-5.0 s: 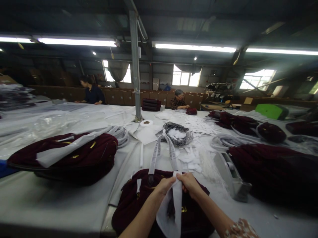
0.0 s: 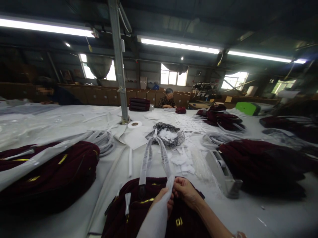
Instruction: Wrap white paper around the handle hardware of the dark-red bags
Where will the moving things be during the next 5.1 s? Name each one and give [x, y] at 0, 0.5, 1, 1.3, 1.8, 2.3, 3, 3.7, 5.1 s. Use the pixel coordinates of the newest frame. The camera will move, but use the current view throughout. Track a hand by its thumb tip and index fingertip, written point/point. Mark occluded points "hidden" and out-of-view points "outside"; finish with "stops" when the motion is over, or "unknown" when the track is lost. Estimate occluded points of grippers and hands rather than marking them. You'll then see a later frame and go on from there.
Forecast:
white wrapping paper around bag strap: [159, 212] [173, 221] [168, 230] [170, 231] [170, 231] [169, 229] [169, 230] [165, 225] [167, 228]
left hand: [170, 186]/[173, 191] [174, 190]/[177, 192] [174, 192]/[180, 195] [172, 228]/[173, 214] [166, 231]/[172, 220] [164, 230]/[166, 212] outside/[172, 226] outside/[159, 221] [167, 228]/outside
right hand: [172, 182]/[173, 185] [183, 201]/[181, 215] [169, 207]/[168, 214] [166, 212]/[167, 217] [168, 210]/[170, 219] [167, 206]/[168, 213] [169, 208]/[170, 222] [166, 206]/[167, 214] [164, 204]/[165, 207]

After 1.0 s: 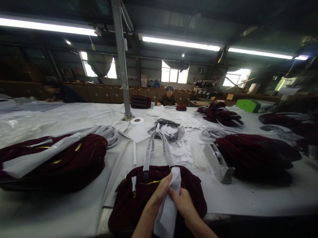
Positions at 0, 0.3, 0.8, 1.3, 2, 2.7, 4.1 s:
left hand: [173, 174]/[178, 178] [171, 201]/[172, 192] [167, 204]/[172, 197] [165, 202]/[167, 191] [163, 221]/[172, 201] [162, 215]/[161, 196] [167, 201]/[165, 211]
right hand: [169, 187]/[169, 193] [167, 191]/[168, 196] [168, 189]/[170, 196] [168, 186]/[168, 192] [169, 188]/[170, 198] [167, 184]/[168, 191] [165, 183]/[166, 187]

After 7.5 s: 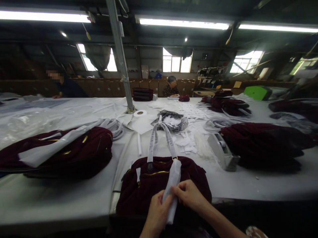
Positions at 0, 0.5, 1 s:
right hand: [171, 186]/[177, 198] [172, 187]/[178, 188] [175, 187]/[181, 197]

